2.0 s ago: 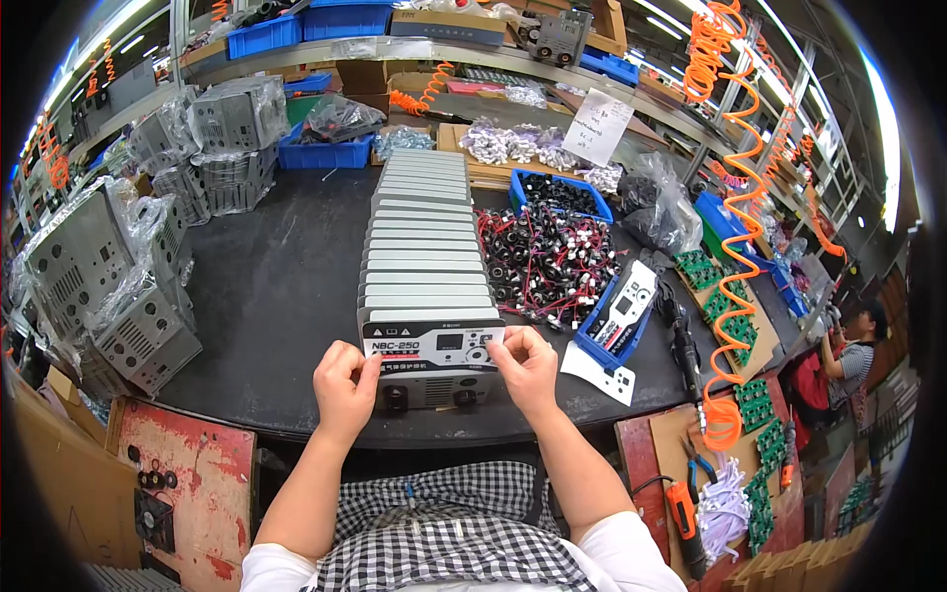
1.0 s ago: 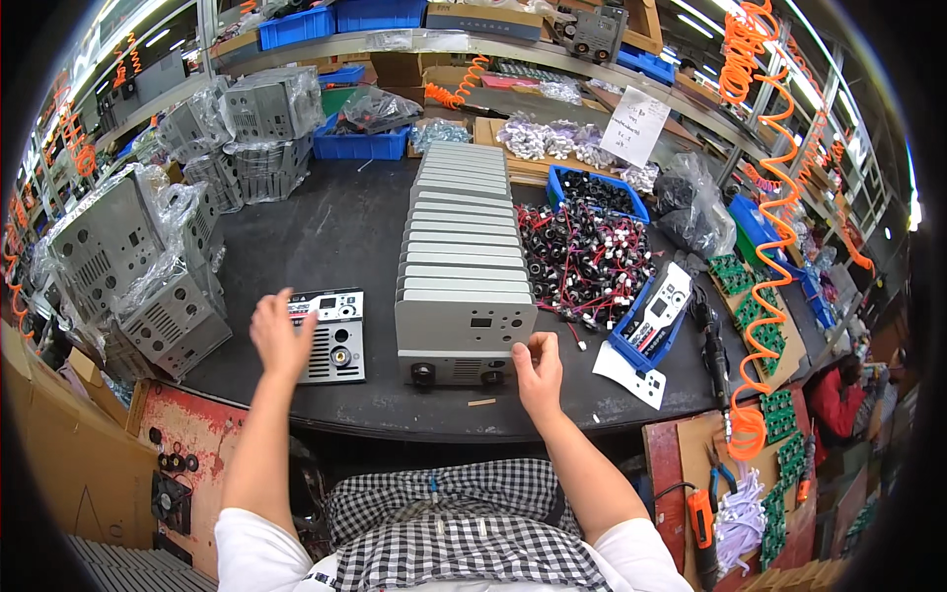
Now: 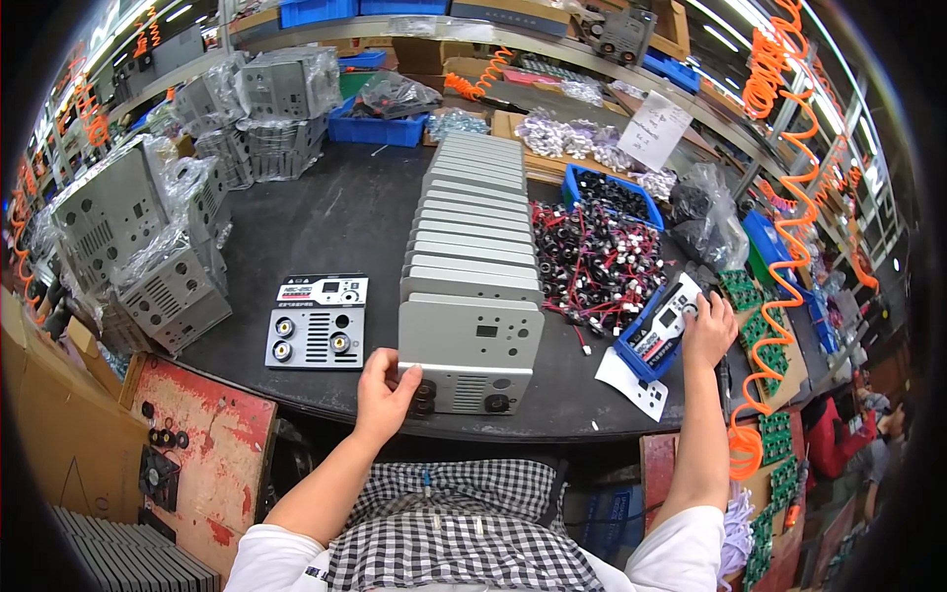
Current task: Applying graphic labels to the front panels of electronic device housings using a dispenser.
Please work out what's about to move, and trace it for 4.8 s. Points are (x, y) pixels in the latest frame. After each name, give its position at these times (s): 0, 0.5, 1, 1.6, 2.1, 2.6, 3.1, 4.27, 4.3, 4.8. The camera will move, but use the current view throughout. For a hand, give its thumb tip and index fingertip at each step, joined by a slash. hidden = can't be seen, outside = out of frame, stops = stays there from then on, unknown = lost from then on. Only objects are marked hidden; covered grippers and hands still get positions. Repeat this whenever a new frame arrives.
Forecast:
NBC-250 graphic label: (666, 318) (565, 410) (528, 427) (547, 406) (434, 343) (453, 367) (443, 384) (469, 337) stops
white label backing sheet: hidden hidden hidden hidden (606, 395) (631, 382) stops
left hand: (418, 368)/(403, 366) (535, 476)/(548, 410) (478, 489)/(512, 400) (484, 441)/(496, 402) (344, 350)/(355, 342) (424, 466)/(419, 446) (424, 405)/(396, 384) (405, 337)/(391, 352) (405, 336)/(390, 352) (405, 334)/(383, 355)
right hand: (690, 317)/(703, 298) (571, 424)/(570, 419) (497, 432)/(498, 436) (485, 428)/(490, 433) (648, 413)/(644, 400) (650, 398)/(667, 384) (505, 416)/(510, 411) (527, 348)/(532, 355) (527, 348)/(532, 354) (523, 339)/(540, 356)

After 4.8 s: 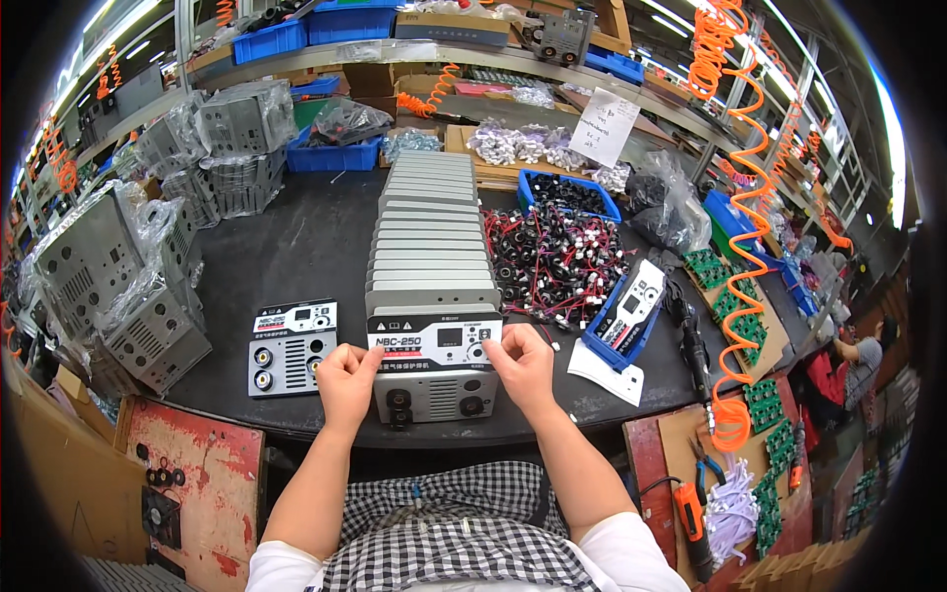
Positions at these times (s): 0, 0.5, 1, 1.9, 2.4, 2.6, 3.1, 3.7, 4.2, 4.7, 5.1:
grey metal front panel: (435, 371) (337, 370) (301, 347) (288, 347) stops
NBC-250 graphic label: (435, 345) (333, 336) (299, 314) (289, 314) stops
NBC-250 graphic label: (630, 305) (630, 305) (635, 308) (638, 308) (508, 412) (491, 417) (500, 405) (400, 347) (439, 368) (433, 342) (440, 321)
left hand: (375, 352)/(358, 374) (285, 353)/(286, 349) (283, 328)/(251, 314) (401, 383)/(396, 372) (502, 512)/(503, 401) (459, 506)/(486, 397) (446, 434)/(462, 405) (321, 383)/(338, 360) (475, 466)/(451, 444) (373, 346)/(371, 352) (384, 330)/(379, 340)
right hand: (488, 343)/(507, 358) (469, 391)/(483, 378) (642, 305)/(664, 273) (678, 274)/(681, 276) (480, 450)/(492, 417) (468, 448)/(478, 430) (462, 435)/(474, 434) (638, 396)/(637, 385) (467, 451)/(471, 433) (494, 358)/(502, 355) (496, 328)/(503, 330)

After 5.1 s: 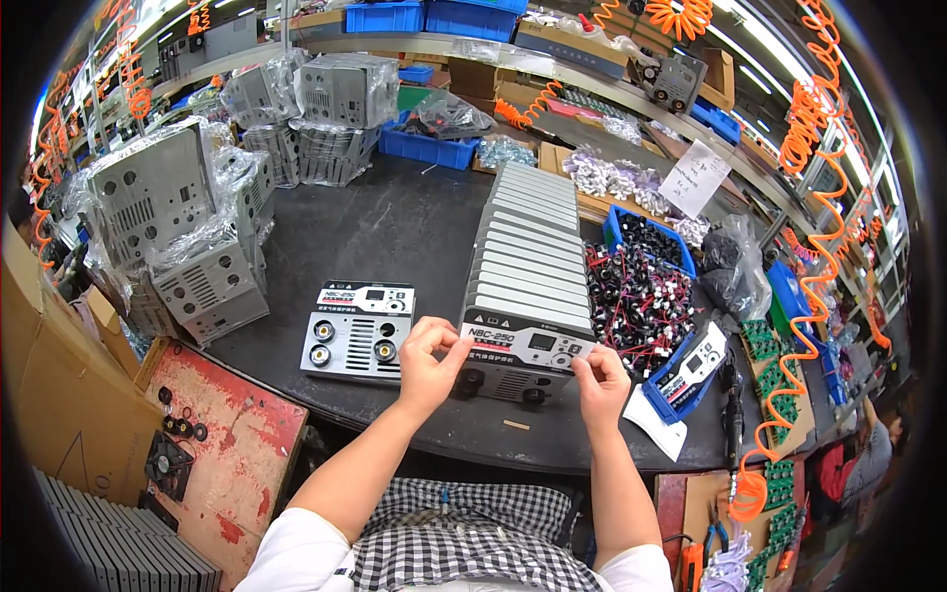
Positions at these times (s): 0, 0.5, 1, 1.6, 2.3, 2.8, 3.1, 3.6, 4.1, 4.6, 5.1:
grey metal front panel: (521, 363) (521, 363) (514, 360) (404, 341) (367, 326) (356, 324) stops
grey metal front panel: hidden hidden hidden (531, 343) (518, 343) (509, 344) (503, 345) (504, 348) (527, 347) stops
NBC-250 graphic label: (527, 343) (525, 339) (516, 337) (403, 302) (371, 292) (363, 291) stops
NBC-250 graphic label: (691, 366) (691, 366) (691, 366) (691, 366) (691, 366) (698, 360) (691, 363) (701, 364) (573, 419) (565, 414) (507, 367)
left hand: (468, 339)/(460, 347) (469, 335)/(458, 346) (466, 331)/(446, 345) (355, 310)/(348, 309) (366, 319)/(346, 283) (468, 341)/(449, 328) (462, 345)/(445, 330) (459, 345)/(442, 329) (533, 493)/(554, 406) (502, 487)/(546, 406) (434, 350)/(452, 352)
right hand: (574, 360)/(580, 364) (573, 358)/(579, 362) (568, 351)/(577, 362) (547, 381)/(566, 365) (543, 382)/(563, 360) (684, 362)/(712, 338) (693, 373)/(717, 349) (712, 364)/(723, 364) (524, 451)/(530, 449) (521, 446)/(524, 448) (638, 426)/(638, 429)

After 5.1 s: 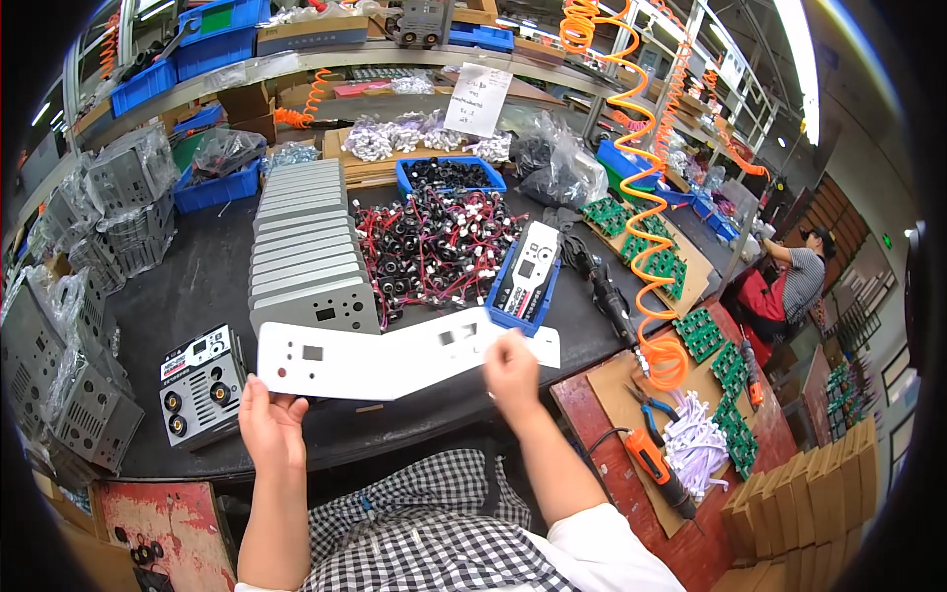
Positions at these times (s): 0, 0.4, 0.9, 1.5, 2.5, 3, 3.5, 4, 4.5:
grey metal front panel: (318, 315) (318, 315) (318, 315) (318, 315) (318, 315) (314, 347) (314, 354) (230, 377) (207, 381)
NBC-250 graphic label: (323, 363) (325, 361) (343, 378) (319, 344) (324, 322) (319, 325) (318, 327) (225, 337) (202, 344)
white label backing sheet: (444, 346) (515, 345) stops
left hand: (251, 378)/(267, 373) (248, 395)/(267, 389) (383, 454)/(357, 443) (278, 358)/(275, 359) (277, 333)/(276, 345) (273, 334)/(270, 348) (279, 344)/(261, 359) (190, 351)/(175, 354) (189, 363)/(166, 352)
right hand: (491, 355)/(492, 358) (556, 358)/(551, 348) (410, 425)/(414, 410) (386, 340)/(391, 339) (383, 314)/(393, 317) (375, 314)/(382, 318) (371, 316)/(390, 320) (359, 350)/(365, 329) (358, 359)/(360, 342)

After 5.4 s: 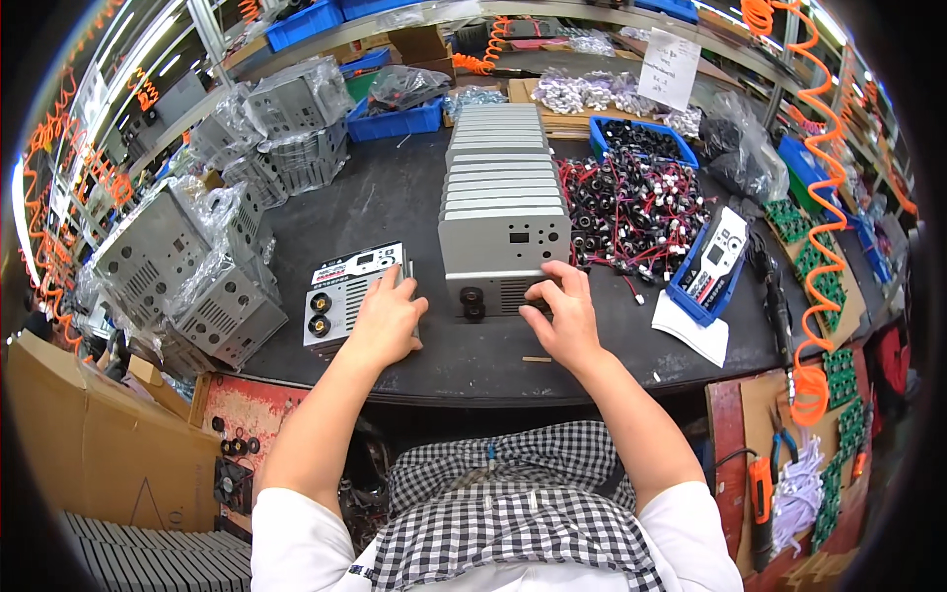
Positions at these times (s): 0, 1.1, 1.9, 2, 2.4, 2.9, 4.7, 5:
grey metal front panel: (355, 299) (375, 294) (363, 300) (359, 300) stops
NBC-250 graphic label: (713, 256) (713, 256) (713, 256) (713, 256) (713, 256) (713, 257) (580, 357) (588, 359)
left hand: (413, 344)/(418, 315) (360, 320)/(337, 293) (325, 307)/(329, 301) (323, 308)/(326, 302) (310, 333)/(297, 325) (478, 363)/(473, 358) (528, 472)/(549, 376) (534, 434)/(546, 371)
right hand: (527, 310)/(535, 296) (517, 317)/(525, 307) (397, 332)/(424, 332) (397, 327)/(421, 326) (431, 361)/(434, 331) (723, 252)/(739, 229) (533, 407)/(542, 393) (536, 400)/(545, 399)

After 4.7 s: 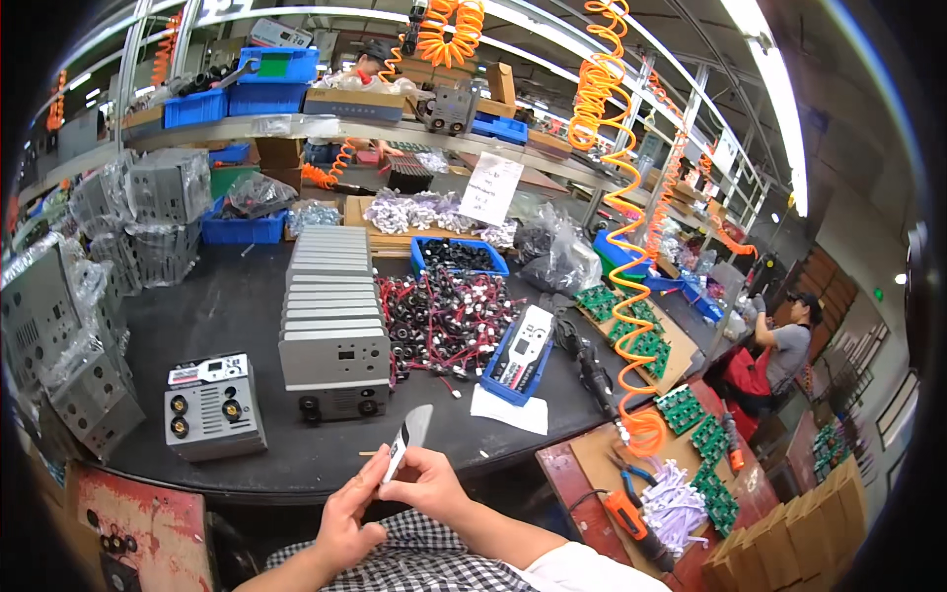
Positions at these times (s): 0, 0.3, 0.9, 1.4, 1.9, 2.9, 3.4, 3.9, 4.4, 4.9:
grey metal front panel: (337, 379) (337, 379) (337, 379) (337, 379) (337, 379) (337, 379) (337, 379) (334, 372) (332, 391) (203, 363)
NBC-250 graphic label: (405, 441) (414, 443) (297, 418) (316, 422) (356, 413) (341, 361) (341, 357) (335, 357) (337, 397) (196, 322)
white label backing sheet: hidden hidden (480, 407) (497, 411) stops
left hand: (385, 531)/(383, 459) (382, 506)/(379, 455) (233, 432)/(243, 419) (263, 453)/(279, 452) (387, 484)/(363, 463) (292, 366)/(287, 380) (293, 363)/(287, 380) (288, 362)/(280, 380) (306, 400)/(284, 394) (171, 340)/(168, 351)
right hand: (376, 486)/(380, 474) (377, 480)/(385, 479) (508, 427)/(500, 420) (539, 416)/(537, 408) (382, 465)/(385, 457) (389, 369)/(394, 371) (388, 367)/(396, 370) (380, 362)/(392, 369) (381, 394)/(399, 397) (368, 380)/(376, 368)

